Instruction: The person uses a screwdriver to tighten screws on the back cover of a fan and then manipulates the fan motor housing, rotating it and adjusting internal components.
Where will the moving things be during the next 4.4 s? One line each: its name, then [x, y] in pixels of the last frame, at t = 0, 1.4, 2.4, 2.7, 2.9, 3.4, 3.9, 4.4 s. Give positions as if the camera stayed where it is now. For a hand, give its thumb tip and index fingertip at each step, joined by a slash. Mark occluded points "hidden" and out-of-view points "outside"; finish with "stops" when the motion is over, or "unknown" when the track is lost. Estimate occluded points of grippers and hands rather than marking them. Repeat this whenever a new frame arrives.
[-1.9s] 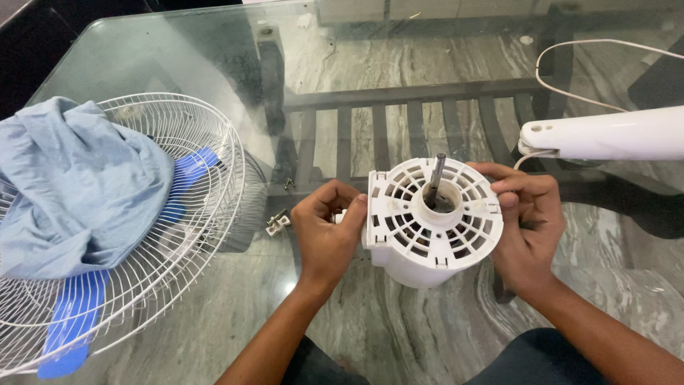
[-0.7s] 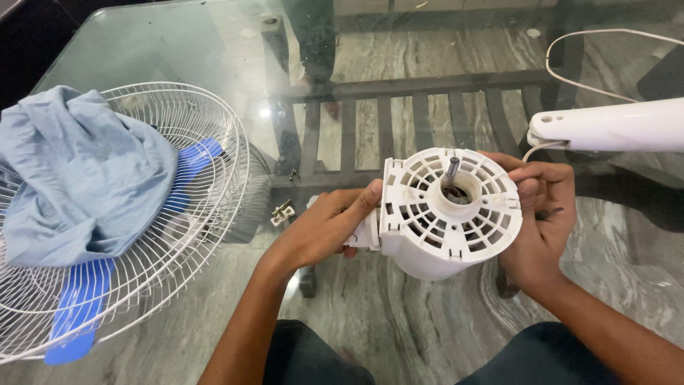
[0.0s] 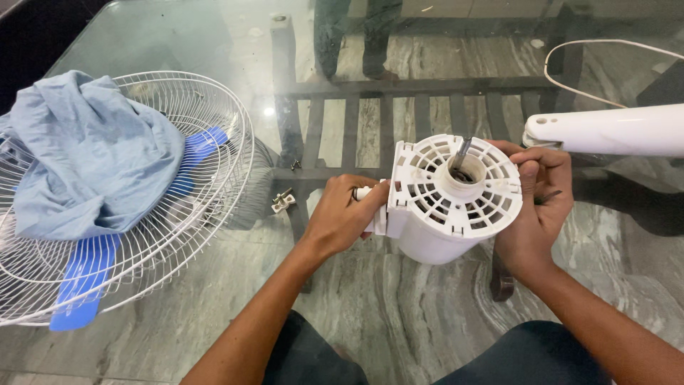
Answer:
white fan motor housing: [451, 199] [462, 193] [464, 199] [462, 205] [465, 214] [462, 220] [449, 188] [456, 207]
green-handled screwdriver: [547, 197] [565, 187] [635, 192] [625, 208] [634, 213] [622, 207] [587, 196] [581, 196]
left hand: [388, 181]/[390, 201] [392, 183]/[385, 196] [395, 189]/[387, 192] [399, 193]/[387, 189] [401, 199]/[388, 189] [398, 202]/[389, 192] [387, 188]/[381, 186] [394, 193]/[385, 184]
right hand: [526, 163]/[515, 164] [531, 150]/[529, 148] [524, 195]/[513, 179] [528, 214]/[509, 200] [533, 221]/[512, 208] [534, 220]/[511, 204] [516, 189]/[503, 170] [522, 219]/[500, 201]

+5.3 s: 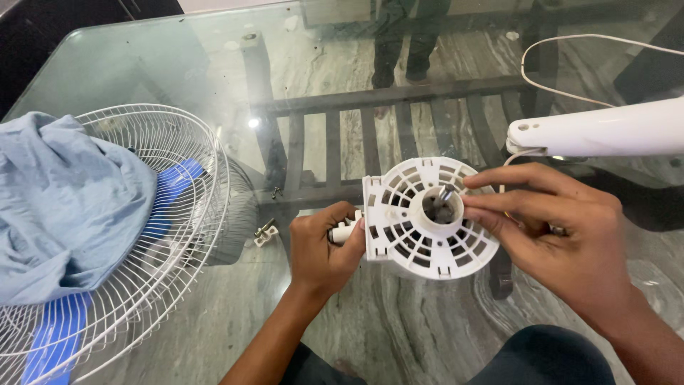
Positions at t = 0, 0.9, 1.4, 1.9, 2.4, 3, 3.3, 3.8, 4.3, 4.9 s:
white fan motor housing: [432, 218] [421, 222] [419, 226] [420, 224] stops
green-handled screwdriver: [556, 229] [507, 199] [509, 209] [510, 218] hidden hidden hidden hidden hidden hidden
left hand: [366, 217]/[363, 223] [359, 210]/[362, 215] [356, 208]/[355, 209] [364, 220]/[358, 210] [364, 266]/[361, 210] [351, 232]/[359, 198] [345, 195]/[353, 209] [337, 191]/[350, 214] [323, 179]/[335, 223] [319, 178]/[340, 222]
right hand: [483, 215]/[471, 201] [465, 213]/[459, 195] [471, 219]/[456, 197] [511, 238]/[463, 205] [465, 246]/[456, 202] [468, 247]/[457, 201] [471, 249]/[458, 201] [467, 249]/[461, 203] stops

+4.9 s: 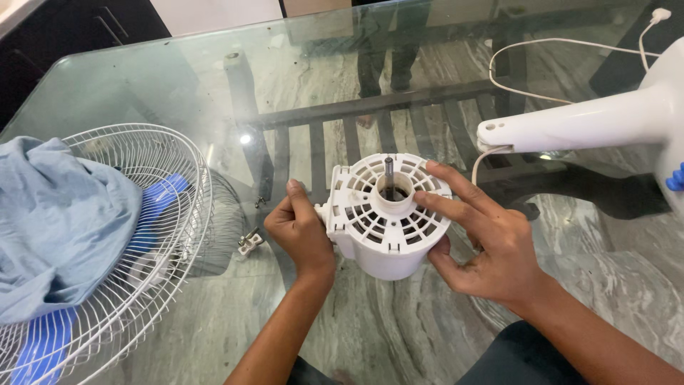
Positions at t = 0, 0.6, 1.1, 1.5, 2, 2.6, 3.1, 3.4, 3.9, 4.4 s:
green-handled screwdriver: hidden hidden hidden hidden hidden hidden [443, 187] [436, 203] [472, 162] hidden
left hand: [291, 181]/[315, 222] [290, 184]/[315, 225] [289, 185]/[316, 227] [289, 186]/[318, 229] [289, 186]/[318, 229] [291, 187]/[318, 229] [294, 187]/[315, 228] [297, 190]/[313, 225] [302, 188]/[315, 222] [382, 190]/[385, 167]
right hand: [432, 239]/[420, 198] [437, 237]/[423, 196] [436, 240]/[422, 199] [437, 240]/[426, 202] [441, 238]/[429, 198] [452, 220]/[439, 182] [420, 217]/[421, 193] [425, 219]/[426, 187] [441, 167]/[463, 159] [453, 166]/[452, 175]

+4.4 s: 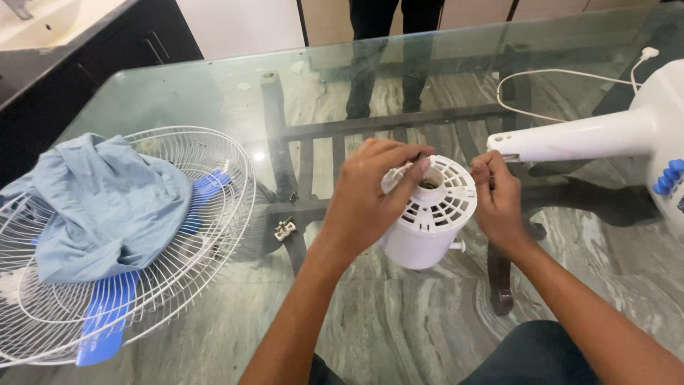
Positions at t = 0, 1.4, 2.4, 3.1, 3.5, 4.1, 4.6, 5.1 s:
white fan motor housing: [426, 211] [440, 211] [439, 219] [454, 217] [466, 200] [451, 208] [451, 203] [457, 208]
green-handled screwdriver: hidden [492, 204] [494, 214] [504, 211] [515, 204] [518, 213] [519, 194] [565, 216]
left hand: [423, 169]/[425, 152] [448, 156]/[448, 149] [447, 186]/[447, 176] [466, 175]/[464, 167] [495, 185]/[487, 172] [474, 190]/[467, 183] [478, 189]/[467, 180] [493, 198]/[477, 189]
right hand: [476, 164]/[475, 175] [498, 204]/[491, 198] [504, 213]/[492, 206] [510, 218]/[502, 208] [524, 206]/[515, 197] [529, 209]/[524, 200] [536, 188]/[528, 181] [516, 217]/[517, 199]

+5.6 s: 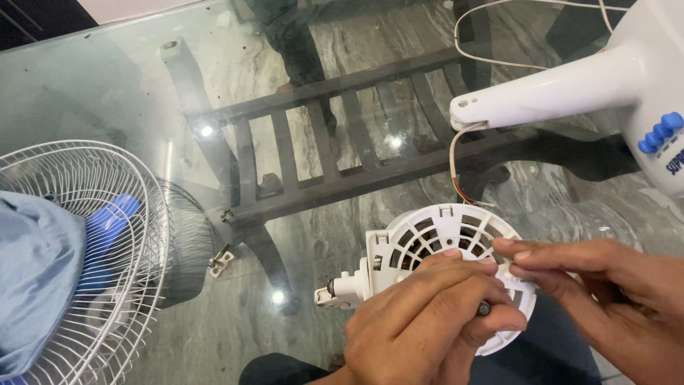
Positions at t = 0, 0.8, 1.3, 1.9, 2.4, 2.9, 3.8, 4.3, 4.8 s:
white fan motor housing: [449, 267] [449, 267] [453, 270] [451, 274] [454, 272] [448, 271] [451, 284] [464, 296] [462, 308]
green-handled screwdriver: [609, 294] [624, 325] [549, 331] [538, 294] [528, 315] [554, 291] [622, 242] [572, 213] [520, 216]
left hand: [532, 315]/[496, 290] [531, 305]/[495, 275] [529, 299]/[506, 274] [516, 291]/[503, 269] [522, 287]/[510, 269] [512, 289]/[504, 270] [495, 263]/[484, 245] [506, 227]/[491, 204] [506, 221]/[497, 204]
right hand: [534, 272]/[522, 249] [520, 293]/[509, 262] [524, 305]/[514, 269] [506, 295]/[503, 252] [528, 294]/[492, 234] [493, 293]/[503, 242] [555, 259]/[557, 209] [591, 249]/[548, 197] [621, 221]/[554, 185]

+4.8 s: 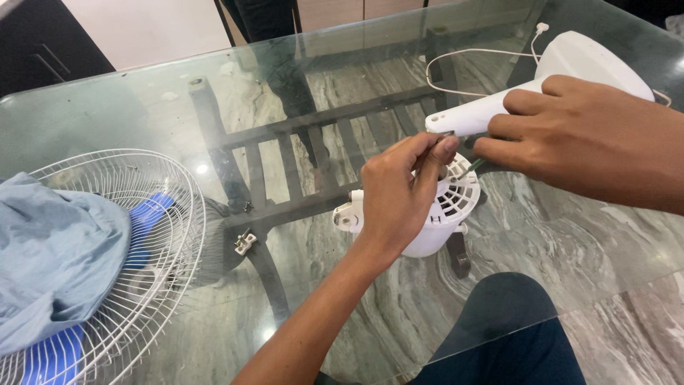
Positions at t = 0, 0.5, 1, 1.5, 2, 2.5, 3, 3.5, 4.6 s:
green-handled screwdriver: [472, 167] [466, 166] [459, 173] [457, 172] [454, 175] [473, 164] [466, 166] [459, 179] [459, 172]
right hand: [530, 160]/[491, 144] [518, 151]/[480, 137] [516, 150]/[477, 141] [507, 151]/[508, 127] [508, 151]/[476, 144] [507, 167]/[498, 134] [466, 154]/[511, 131] [507, 153]/[508, 141] [474, 165]/[486, 154]

